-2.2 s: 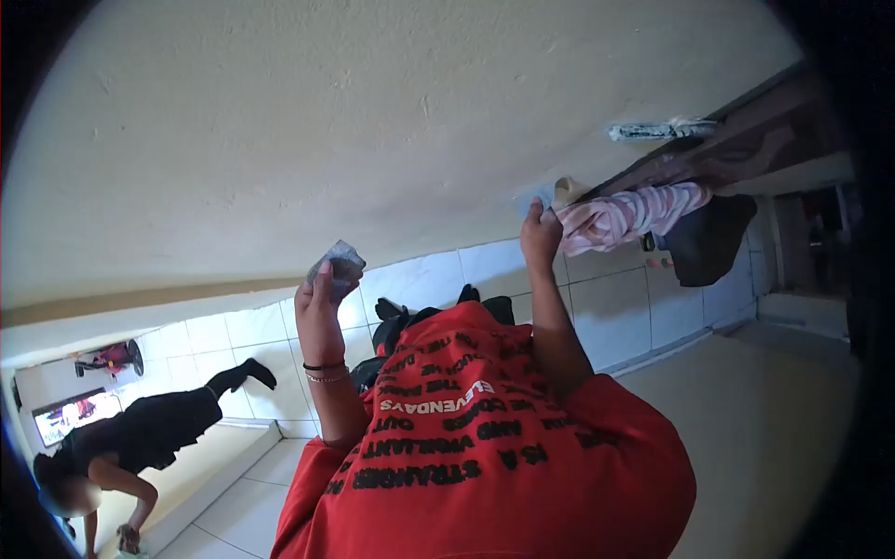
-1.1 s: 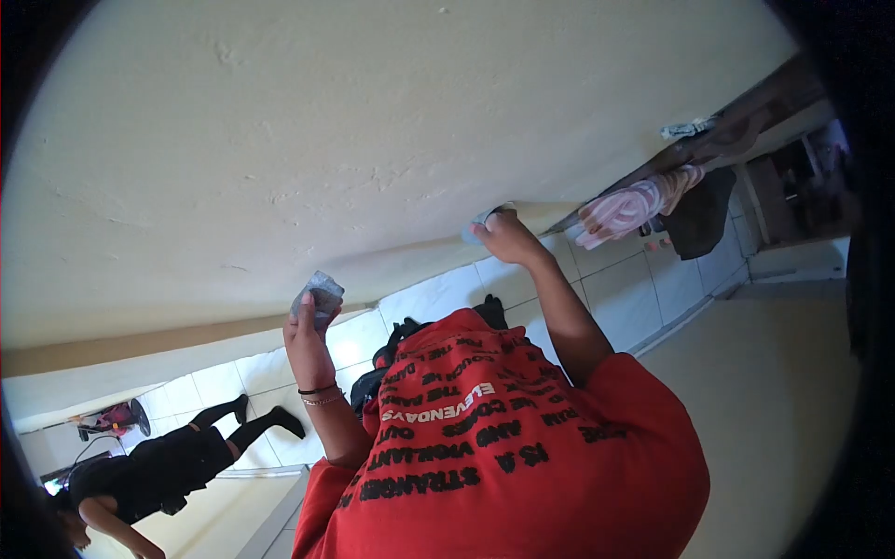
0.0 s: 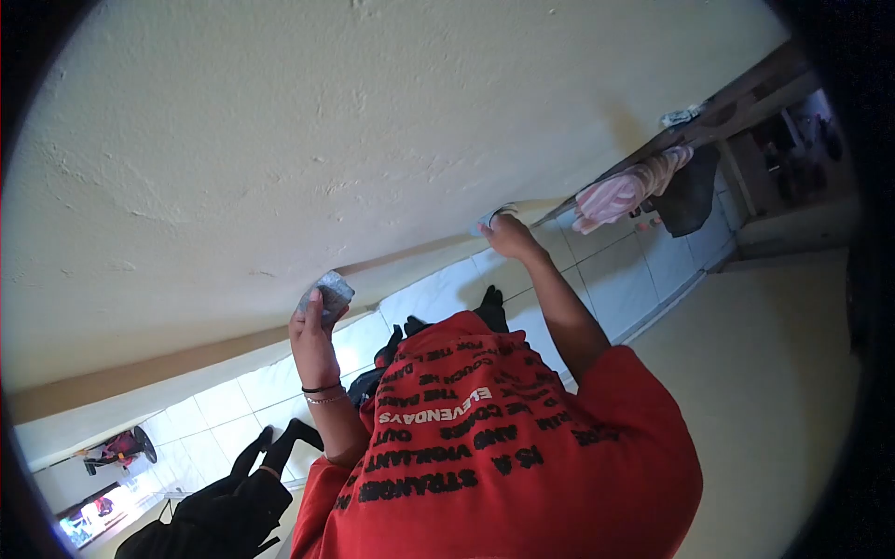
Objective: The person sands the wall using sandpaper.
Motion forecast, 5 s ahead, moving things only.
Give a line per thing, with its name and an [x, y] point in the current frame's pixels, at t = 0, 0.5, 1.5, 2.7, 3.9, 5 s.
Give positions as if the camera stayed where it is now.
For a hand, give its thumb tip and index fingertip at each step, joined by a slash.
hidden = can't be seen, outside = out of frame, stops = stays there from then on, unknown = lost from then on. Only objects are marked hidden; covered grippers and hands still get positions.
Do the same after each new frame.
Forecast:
small worn gray sandpaper piece: [327, 296] [321, 299] [321, 308] [474, 251] [297, 336] [309, 324]
larger blue-gray sandpaper piece: [494, 221] [443, 246] [436, 249] [511, 223] [415, 258] [533, 214]
left hand: [311, 294]/[326, 286] [307, 298]/[317, 290] [306, 304]/[318, 296] [476, 252]/[481, 260] [294, 344]/[305, 335] [303, 328]/[313, 337]
right hand: [479, 227]/[492, 234] [427, 254]/[436, 252] [432, 245]/[431, 238] [525, 212]/[511, 222] [409, 255]/[416, 245] [528, 207]/[529, 218]

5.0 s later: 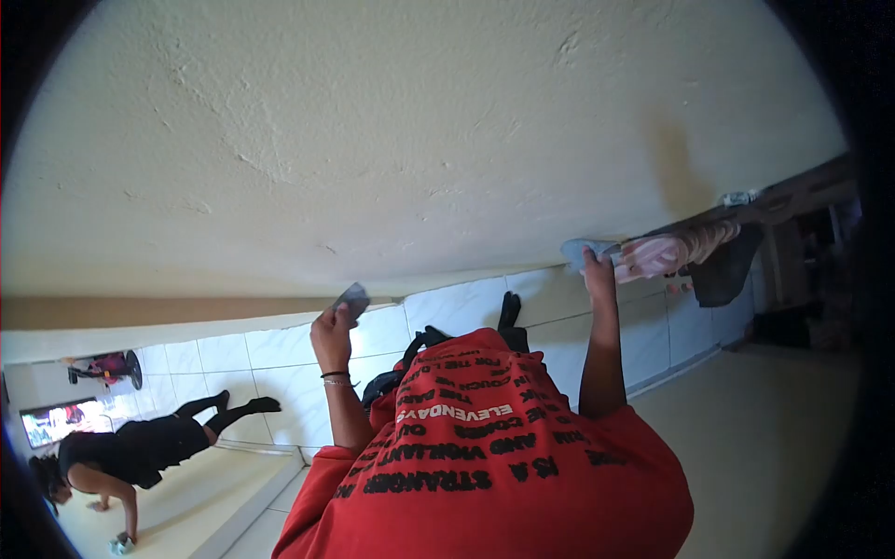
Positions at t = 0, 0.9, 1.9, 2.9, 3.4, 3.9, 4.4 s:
small worn gray sandpaper piece: [351, 302] [427, 275] [401, 277] [375, 282] [326, 291] [306, 294] [309, 297]
larger blue-gray sandpaper piece: [586, 253] [582, 247] [547, 255] [478, 268] [443, 276] [405, 282] [370, 287]
left hand: [345, 304]/[351, 315] [426, 275]/[426, 267] [396, 274]/[397, 270] [370, 282]/[365, 269] [325, 292]/[323, 280] [303, 298]/[300, 290] [300, 297]/[300, 286]
right hand: [583, 246]/[581, 256] [587, 243]/[572, 235] [553, 249]/[526, 256] [476, 264]/[461, 272] [440, 272]/[427, 277] [401, 279]/[388, 283] [366, 282]/[355, 289]

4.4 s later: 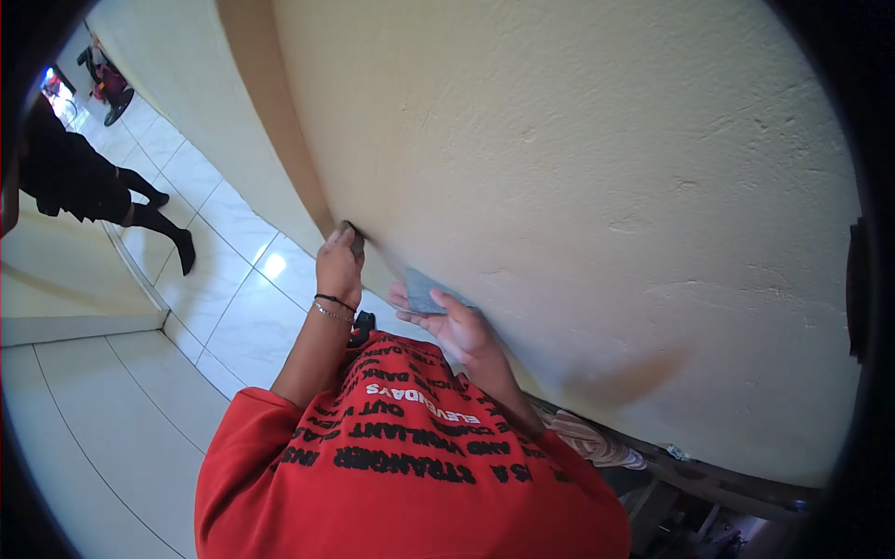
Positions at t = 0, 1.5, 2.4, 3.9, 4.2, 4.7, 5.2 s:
small worn gray sandpaper piece: [354, 238] [453, 277] [369, 227] [441, 252] [462, 266] [462, 257] [420, 220]
larger blue-gray sandpaper piece: [428, 293] [608, 412] [448, 321] [594, 402] [583, 392] [565, 373] [541, 352]
left hand: [349, 230]/[355, 220] [455, 287]/[442, 266] [373, 226]/[381, 227] [452, 259]/[434, 240] [471, 279]/[451, 257] [470, 272]/[452, 245] [431, 245]/[418, 220]
right hand: [435, 290]/[408, 279] [609, 419]/[601, 404] [448, 308]/[450, 308] [608, 402]/[591, 383] [591, 396]/[585, 379] [578, 374]/[565, 357] [548, 356]/[528, 340]

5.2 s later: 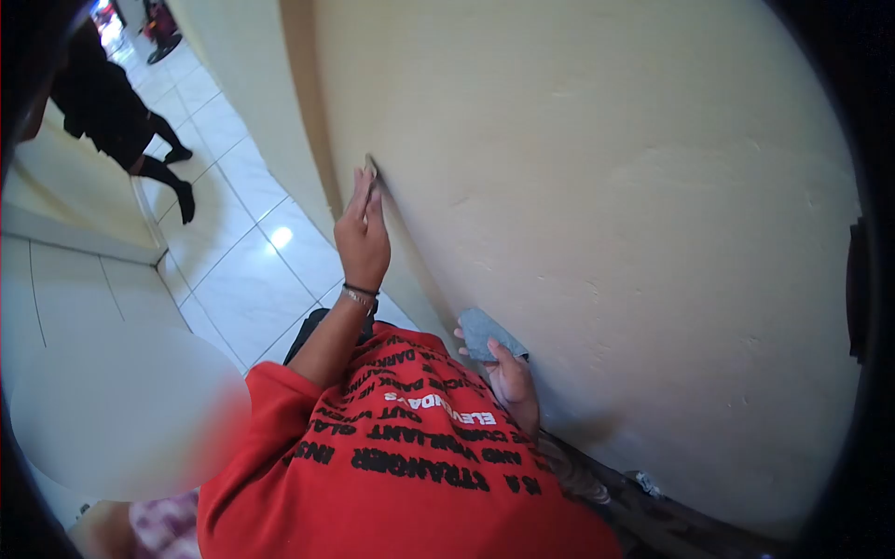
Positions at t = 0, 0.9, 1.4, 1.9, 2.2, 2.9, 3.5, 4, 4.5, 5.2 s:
small worn gray sandpaper piece: [371, 169] [364, 185] [342, 182] [298, 214] [308, 226] [262, 226] [278, 255] [375, 316] [307, 326] [265, 332]
larger blue-gray sandpaper piece: [488, 335] [464, 325] [471, 330] [490, 355] [460, 324] [340, 228] [382, 270] [498, 382] [459, 349] [373, 277]
left hand: [376, 193]/[370, 170] [369, 200]/[358, 186] [349, 194]/[343, 182] [295, 216]/[305, 211] [299, 226]/[310, 224] [255, 227]/[266, 225] [270, 260]/[282, 257] [368, 319]/[377, 318] [302, 331]/[311, 324] [257, 339]/[266, 332]
right hand: [494, 339]/[477, 321] [475, 323]/[453, 313] [483, 326]/[462, 317] [501, 349]/[485, 345] [467, 318]/[451, 311] [341, 217]/[334, 221] [385, 259]/[377, 263] [505, 373]/[494, 373] [457, 338]/[452, 346] [375, 265]/[365, 268]

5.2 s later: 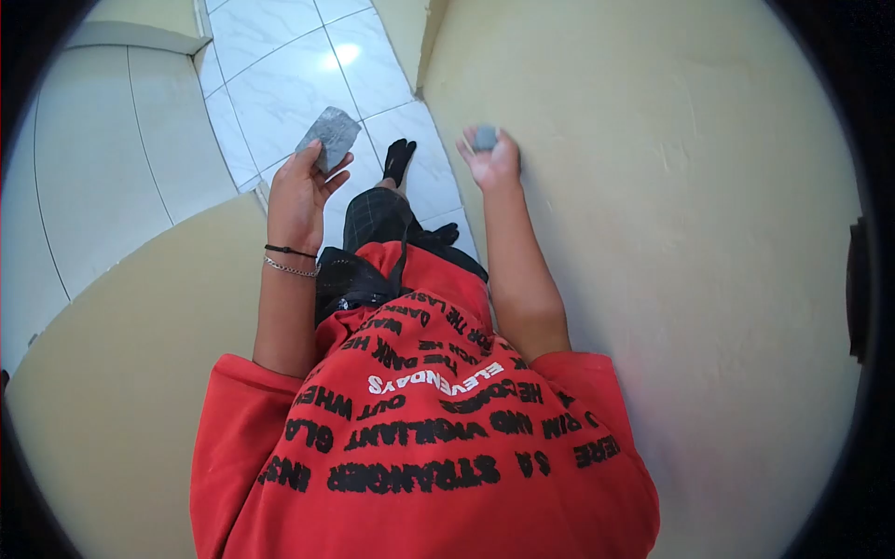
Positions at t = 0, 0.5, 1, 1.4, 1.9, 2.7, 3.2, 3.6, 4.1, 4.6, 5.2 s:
small worn gray sandpaper piece: [330, 138] [339, 152] [337, 158] [332, 154] [341, 158] [334, 157] [354, 152] [359, 193] [340, 142] [350, 81] [527, 274]
larger blue-gray sandpaper piece: [485, 138] [530, 301] [512, 257] [475, 95] [496, 223] [500, 255] [487, 133] [513, 382] [504, 289] [478, 70] [545, 309]
left hand: [314, 143]/[331, 139] [325, 154]/[342, 152] [321, 161]/[338, 159] [319, 159]/[334, 156] [323, 160]/[346, 162] [323, 160]/[339, 157] [338, 155]/[358, 153] [343, 192]/[369, 192] [320, 145]/[346, 144] [330, 80]/[355, 85] [516, 251]/[524, 261]
right hand: [497, 127]/[481, 124] [540, 296]/[524, 291] [523, 251]/[509, 250] [484, 87]/[474, 92] [513, 220]/[499, 210] [493, 237]/[495, 247] [510, 134]/[494, 127] [532, 379]/[533, 360] [491, 283]/[494, 281] [488, 64]/[469, 66] [547, 322]/[545, 298]

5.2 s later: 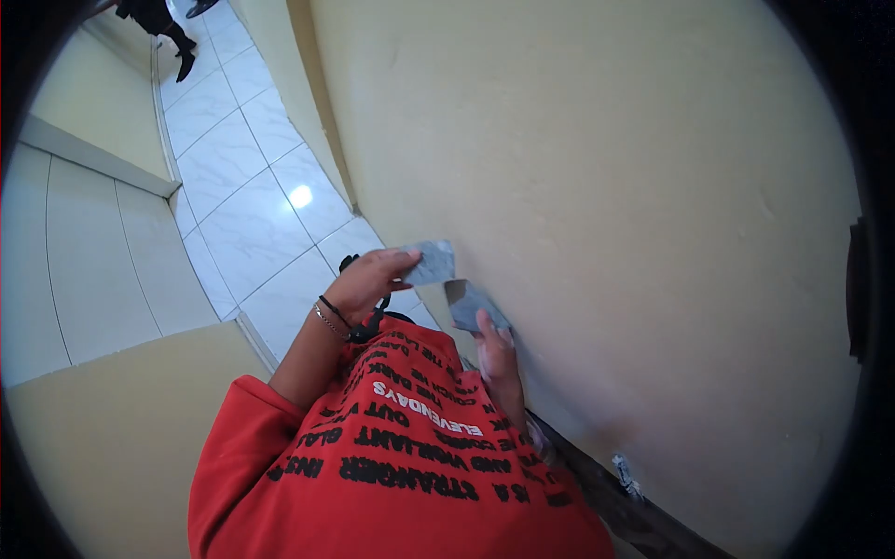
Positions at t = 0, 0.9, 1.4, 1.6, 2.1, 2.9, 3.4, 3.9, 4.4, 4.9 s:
small worn gray sandpaper piece: [428, 263] [446, 290] [461, 313] [431, 242] [435, 262] [445, 248] [436, 250] [456, 275] [441, 258] [421, 226]
larger blue-gray sandpaper piece: [475, 307] [467, 286] [351, 184] [334, 187] [342, 160] [367, 147] [415, 229] [427, 269] [410, 269] [389, 237]
left hand: [410, 245]/[425, 257] [440, 287]/[436, 296] [334, 195]/[328, 168] [320, 190]/[321, 174] [330, 159]/[334, 150] [358, 158]/[362, 163] [404, 222]/[408, 229] [436, 267]/[437, 250] [426, 241]/[425, 252] [402, 216]/[402, 223]
right hand: [480, 315]/[474, 301] [439, 297]/[431, 306] [465, 302]/[456, 303] [432, 237]/[424, 243] [436, 252]/[418, 262] [445, 242]/[435, 238] [452, 249]/[429, 245] [448, 283]/[431, 285] [434, 263]/[416, 269] [408, 231]/[405, 238]

